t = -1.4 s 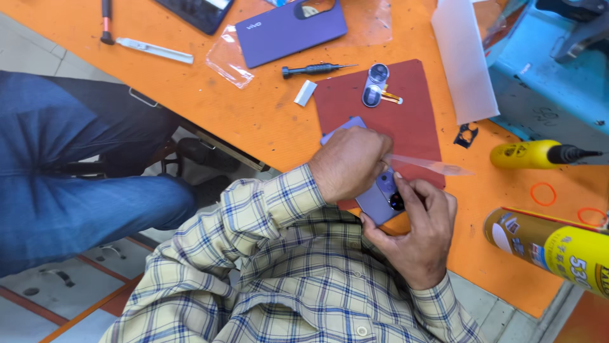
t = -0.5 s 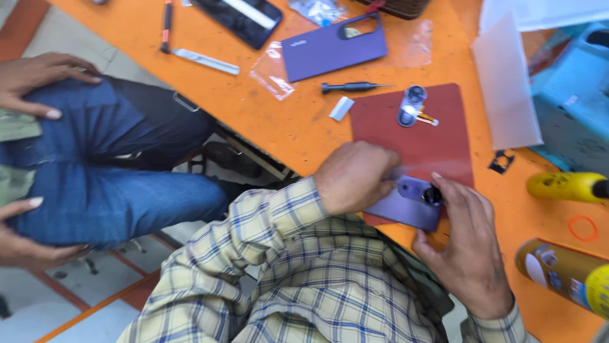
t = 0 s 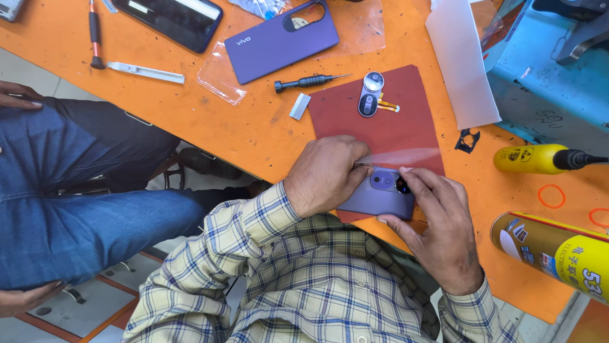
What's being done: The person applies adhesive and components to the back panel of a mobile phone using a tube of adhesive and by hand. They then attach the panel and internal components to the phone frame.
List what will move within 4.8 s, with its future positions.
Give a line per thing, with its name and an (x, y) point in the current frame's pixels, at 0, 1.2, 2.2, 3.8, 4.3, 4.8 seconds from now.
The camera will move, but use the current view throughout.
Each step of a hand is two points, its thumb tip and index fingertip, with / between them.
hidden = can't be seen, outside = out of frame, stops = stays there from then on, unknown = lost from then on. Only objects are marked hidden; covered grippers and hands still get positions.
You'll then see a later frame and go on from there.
thin clear plastic sheet: (400, 158) (390, 114) (393, 112) (392, 119) (384, 120) (383, 120)
yellow and brown spray can: (559, 253) outside (448, 193) (447, 192) (568, 239) (560, 251)
left hand: (369, 171)/(360, 165) (366, 147)/(369, 139) (359, 144)/(367, 135) (361, 149)/(368, 141) (357, 149)/(362, 144) (353, 158)/(355, 151)
right hand: (383, 221)/(404, 169) outside (392, 202)/(372, 154) (397, 193)/(384, 148) (593, 233)/outside (513, 261)/(563, 255)

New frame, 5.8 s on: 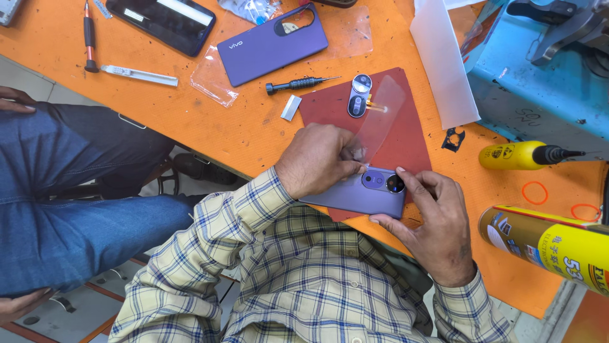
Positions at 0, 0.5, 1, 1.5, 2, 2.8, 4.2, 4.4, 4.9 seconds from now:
thin clear plastic sheet: (379, 120) (396, 134) (395, 133) (396, 137) (395, 135) (399, 125) (368, 129) (370, 131) (384, 144)
right hand: (377, 220)/(402, 169) (376, 220)/(402, 170) (377, 220)/(402, 171) (375, 221)/(399, 171) (376, 220)/(400, 171) (391, 214)/(403, 174) (325, 235)/(377, 193) (329, 232)/(385, 192) (328, 231)/(379, 194)

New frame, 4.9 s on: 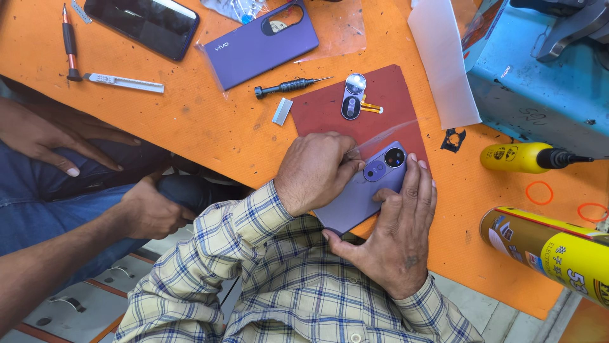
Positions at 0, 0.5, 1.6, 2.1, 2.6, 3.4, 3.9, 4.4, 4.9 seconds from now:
purple Vivo smartphone: (360, 189) (360, 188) (361, 190) (360, 190) (359, 191) (359, 189) (360, 188) (373, 184) (373, 184)
thin clear plastic sheet: (384, 139) (401, 139) (406, 139) (396, 137) (403, 141) (394, 128) (396, 130) (383, 95) (392, 90)
yellow and brown spray can: (555, 252) (555, 252) (555, 252) (555, 252) (555, 252) (555, 252) (555, 252) (555, 252) outside
left hand: (363, 166)/(348, 163) (365, 158)/(356, 156) (368, 156)/(357, 156) (368, 158)/(355, 153) (373, 154)/(363, 153) (363, 154)/(365, 156) (371, 156)/(365, 150) (377, 154)/(366, 147) (382, 150)/(383, 134)
right hand: (327, 230)/(378, 193) (328, 229)/(380, 196) (328, 232)/(380, 199) (329, 231)/(380, 199) (329, 230)/(379, 199) (329, 229)/(378, 198) (329, 230)/(379, 198) (474, 318)/(532, 328) outside

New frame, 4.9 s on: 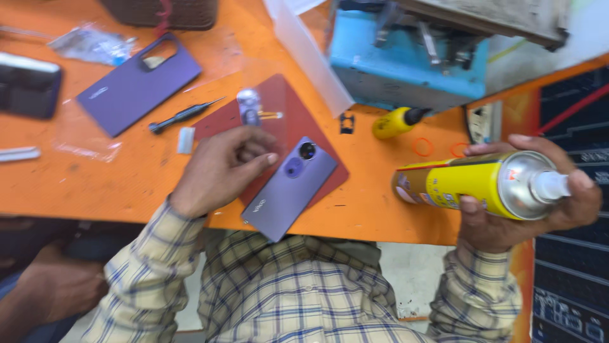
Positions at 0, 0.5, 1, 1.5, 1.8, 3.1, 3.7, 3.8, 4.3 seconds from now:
purple Vivo smartphone: (290, 189) (290, 189) (290, 189) (290, 189) (290, 189) (290, 189) (281, 201) stops
thin clear plastic sheet: (264, 107) (257, 122) (265, 111) (266, 111) (264, 112) (271, 121) (274, 124) (274, 122) (269, 115)
yellow and brown spray can: (479, 186) (349, 178) (341, 176) (339, 177) (338, 176) (426, 196) stops
left hand: (273, 160)/(271, 146) (260, 165)/(263, 147) (261, 165)/(264, 147) (261, 165)/(264, 147) (261, 165)/(265, 148) (264, 172)/(268, 162) (270, 176)/(264, 169) (271, 172)/(264, 168) (272, 166)/(264, 168)
right hand: (464, 192)/(582, 182) (306, 190)/(282, 150) (298, 190)/(270, 151) (296, 189)/(270, 150) (297, 189)/(269, 150) (379, 225)/(436, 191) (252, 259)/(288, 198) stops

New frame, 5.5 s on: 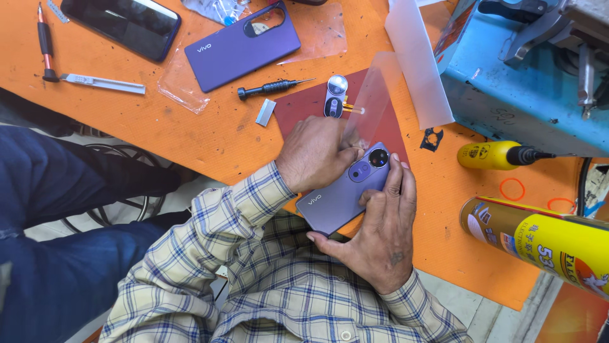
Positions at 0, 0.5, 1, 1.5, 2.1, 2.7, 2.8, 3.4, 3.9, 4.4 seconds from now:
thin clear plastic sheet: (373, 100) (374, 99) (376, 95) (376, 92) (381, 92) (389, 93) (388, 93) (383, 97) (377, 100) (376, 103)
left hand: (360, 152)/(348, 147) (362, 151)/(348, 147) (367, 146)/(351, 148) (369, 144)/(356, 143) (370, 145)/(360, 142) (373, 141)/(362, 139) (375, 141)/(363, 138) (369, 147)/(359, 141) (360, 156)/(349, 155) (355, 157)/(348, 160)

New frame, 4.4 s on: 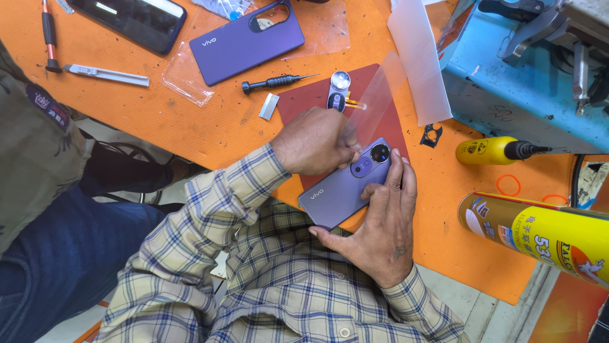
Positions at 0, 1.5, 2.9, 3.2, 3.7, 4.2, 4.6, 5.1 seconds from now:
purple Vivo smartphone: (347, 185) (345, 189) (350, 176) (351, 181) (362, 205) (367, 207) (368, 209) (369, 212)
thin clear plastic sheet: (376, 101) (363, 117) (386, 110) (387, 115) (368, 115) (366, 116) (373, 116) (377, 120)
left hand: (354, 155)/(348, 158) (344, 172)/(339, 159) (368, 140)/(356, 137) (362, 146)/(352, 140) (355, 165)/(346, 158) (355, 164)/(344, 163) (357, 163)/(348, 162) (358, 159)/(349, 157)
right hand: (313, 231)/(368, 187) (353, 175)/(382, 150) (300, 235)/(310, 198) (307, 224)/(298, 191) (325, 251)/(348, 213) (336, 223)/(371, 171) (339, 229)/(367, 175) (343, 235)/(363, 179)

